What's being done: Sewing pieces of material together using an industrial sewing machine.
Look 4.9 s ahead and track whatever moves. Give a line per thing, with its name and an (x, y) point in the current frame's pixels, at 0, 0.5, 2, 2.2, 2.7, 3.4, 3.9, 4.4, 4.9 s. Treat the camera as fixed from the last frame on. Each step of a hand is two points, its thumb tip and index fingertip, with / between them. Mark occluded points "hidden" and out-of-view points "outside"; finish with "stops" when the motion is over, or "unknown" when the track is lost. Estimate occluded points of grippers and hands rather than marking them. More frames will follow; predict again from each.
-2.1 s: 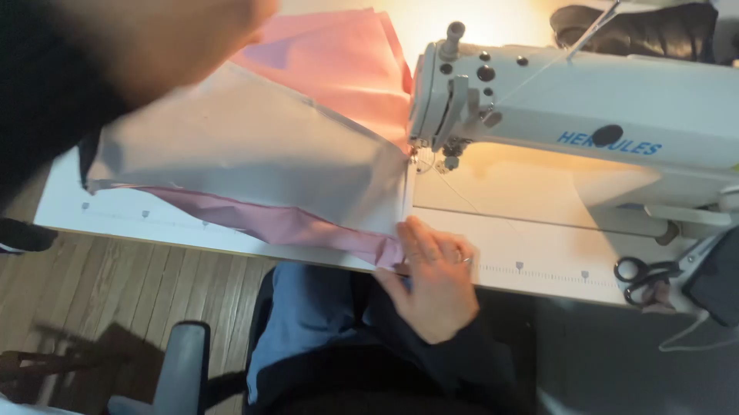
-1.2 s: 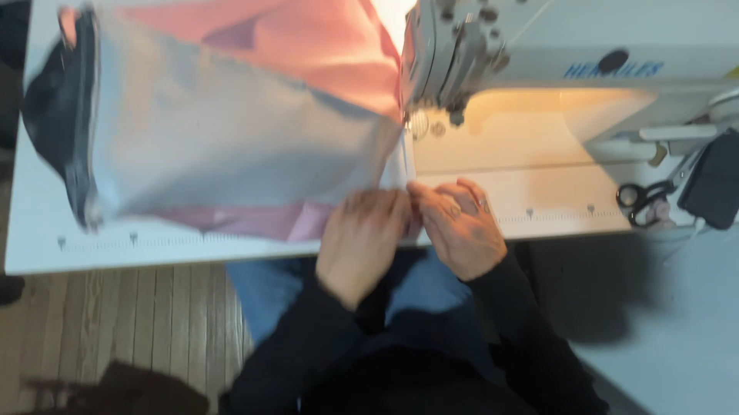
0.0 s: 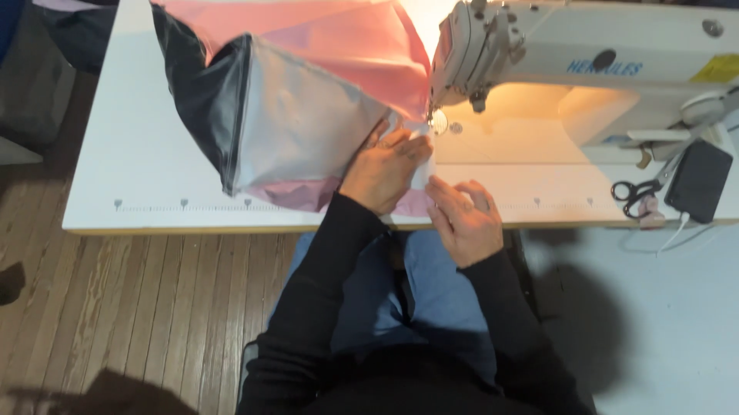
pink, white and black fabric bag: (300, 98) (294, 105) (296, 89) (297, 84) (300, 82) (319, 59) (331, 22) (323, 36) (334, 56)
left hand: (409, 170)/(427, 149) (406, 175)/(427, 140) (398, 150)/(416, 127) (395, 153)/(416, 118) (403, 156)/(418, 115) (356, 161)/(368, 142) (404, 105)/(398, 99) (389, 135)/(381, 119) (264, 78)/(216, 50)
right hand: (431, 209)/(429, 188) (418, 208)/(428, 181) (410, 192)/(424, 163) (411, 179)/(425, 157) (419, 174)/(426, 155) (460, 215)/(470, 196) (443, 168)/(455, 150) (445, 152)/(445, 144) (438, 151)/(442, 146)

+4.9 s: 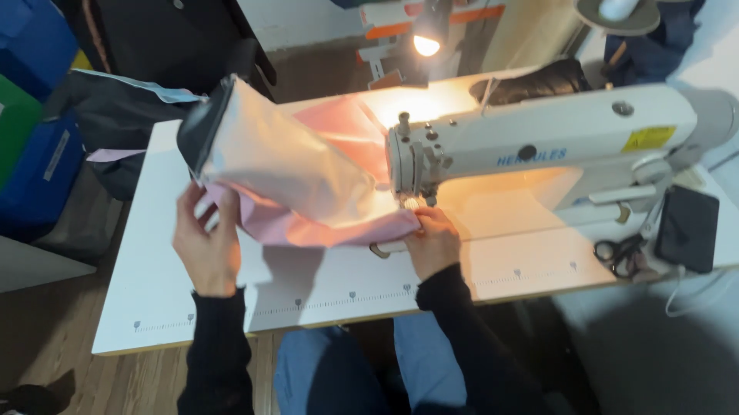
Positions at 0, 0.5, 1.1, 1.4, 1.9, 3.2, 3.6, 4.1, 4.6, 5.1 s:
pink, white and black fabric bag: (294, 167) (302, 164) (309, 160) (291, 193) (291, 212) (277, 229) (273, 248) (273, 249) (265, 256) (268, 265)
left hand: (232, 196)/(199, 179) (347, 256)/(346, 229) (333, 211)/(333, 214) (373, 219)/(363, 219) (350, 156)/(350, 151) (404, 256)/(403, 239) (364, 288)/(379, 260) (374, 267)/(393, 239) (344, 269)/(367, 242) (371, 287)/(386, 252)
right hand: (404, 227)/(408, 222) (407, 231)/(406, 222) (392, 287)/(393, 283) (392, 309)/(397, 299) (401, 306)/(401, 293) (402, 357)/(409, 335) (398, 358)/(409, 334) (408, 372)/(411, 343) (393, 368)/(392, 358) outside/(405, 404)

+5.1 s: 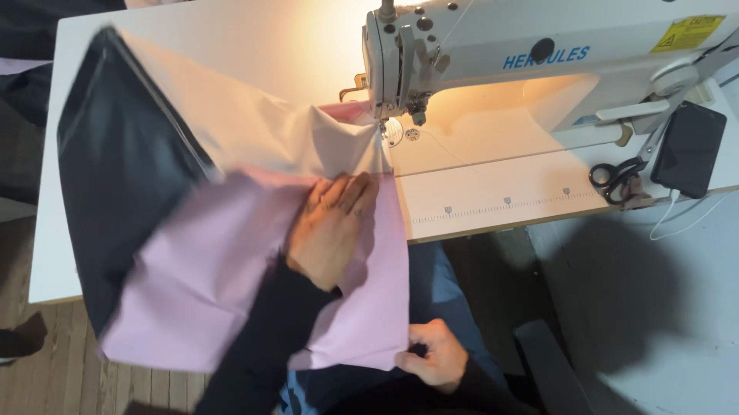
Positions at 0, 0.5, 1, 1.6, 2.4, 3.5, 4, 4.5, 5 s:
pink, white and black fabric bag: (231, 202) (234, 211) (233, 210) (233, 222) (235, 220) (241, 206) (239, 209) (244, 196) (249, 207)
left hand: (356, 225)/(373, 183) (353, 216)/(366, 182) (371, 200)/(390, 164) (359, 206)/(381, 168) (362, 205)/(383, 168) (359, 174)/(379, 143) (361, 167)/(379, 136) (372, 153)/(380, 130) (374, 154)/(378, 135)
right hand: (396, 350)/(392, 336) (393, 272)/(406, 251) (408, 284)/(399, 256) (390, 323)/(387, 306) (402, 346)/(391, 333) (406, 312)/(402, 312) (411, 302)/(403, 303) (415, 296)/(406, 297) (407, 309)/(416, 277)

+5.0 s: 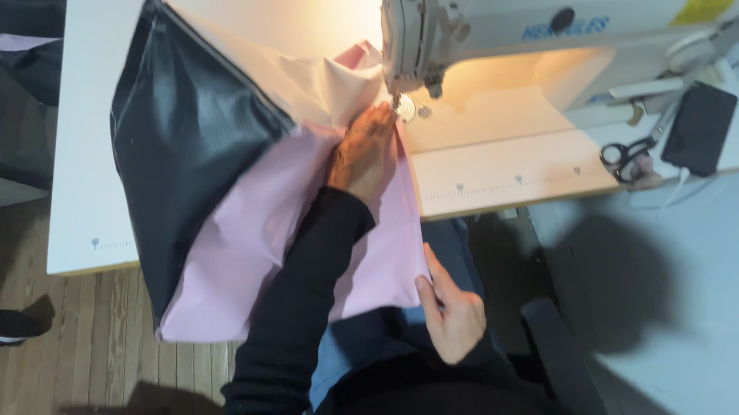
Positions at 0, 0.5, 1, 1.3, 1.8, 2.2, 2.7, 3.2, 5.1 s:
pink, white and black fabric bag: (266, 179) (258, 178) (251, 179) (251, 166) (250, 175) (252, 177) (262, 180) (264, 183) (272, 186)
left hand: (390, 129)/(393, 110) (381, 137)/(394, 105) (382, 133)/(392, 100) (387, 133)/(391, 100) (391, 129)/(393, 101) (390, 128)/(392, 103) (394, 128)/(393, 105) (396, 127)/(396, 104) (407, 286)/(422, 226)
right hand: (421, 282)/(430, 251) (419, 281)/(421, 248) (430, 275)/(429, 246) (433, 270)/(435, 243) (428, 277)/(434, 245) (428, 275)/(433, 245) (426, 280)/(430, 248) (428, 276)/(430, 244) (431, 300)/(428, 269)

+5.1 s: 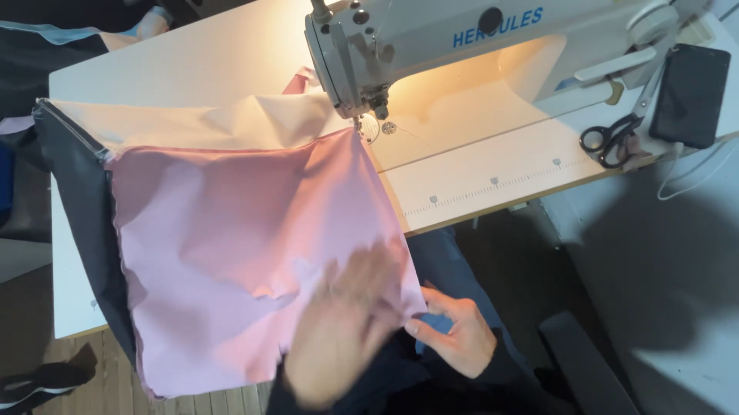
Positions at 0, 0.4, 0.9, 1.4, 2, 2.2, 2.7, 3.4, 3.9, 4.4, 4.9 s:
pink, white and black fabric bag: (231, 231) (216, 228) (206, 222) (216, 211) (228, 227) (221, 232) (227, 236) stops
left hand: (384, 312)/(385, 249) (382, 348)/(380, 280) (363, 319)/(361, 290) (360, 313)/(355, 284) (383, 314)/(375, 287) (385, 315)/(377, 290) (371, 325)/(369, 283) (342, 195)/(352, 168) (340, 186)/(354, 155) stops
right hand: (411, 324)/(407, 290) (391, 331)/(394, 295) (401, 227)/(400, 204) (360, 265)/(347, 247) (390, 218)/(387, 198) (379, 212)/(367, 195) (403, 219)/(398, 183) (391, 224)/(377, 194) (386, 245)/(378, 212) (398, 280)/(389, 251) (394, 285)/(390, 255)

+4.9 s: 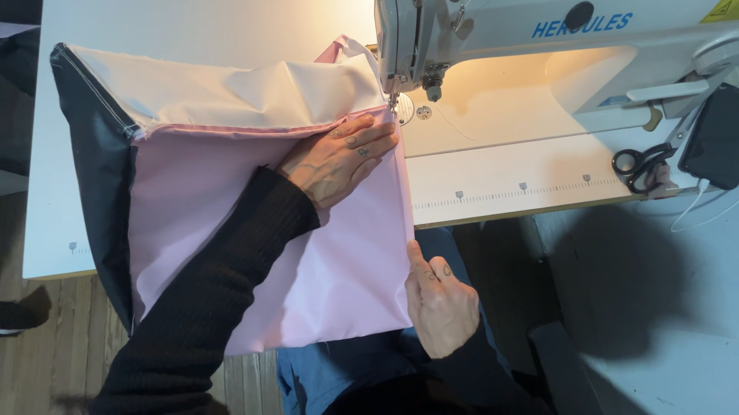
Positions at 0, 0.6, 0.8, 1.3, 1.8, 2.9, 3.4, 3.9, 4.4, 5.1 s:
pink, white and black fabric bag: (242, 202) (242, 199) (239, 199) (243, 173) (248, 159) (263, 121) (264, 121) (256, 106) (257, 115) (257, 123)
left hand: (370, 162)/(391, 139) (371, 158)/(393, 132) (370, 154)/(390, 130) (366, 128)/(385, 105) (364, 109)/(383, 89) (367, 65)/(383, 47) (356, 68)/(380, 40) (382, 245)/(398, 179) (334, 226)/(361, 193) (334, 247)/(358, 231)
right hand: (415, 276)/(416, 244) (415, 269)/(415, 239) (414, 263)/(414, 232) (413, 239)/(414, 210) (420, 219)/(418, 189) (406, 165)/(408, 143) (415, 169)/(415, 143) (430, 200)/(436, 160) (398, 199)/(404, 174) (393, 232)/(385, 214)

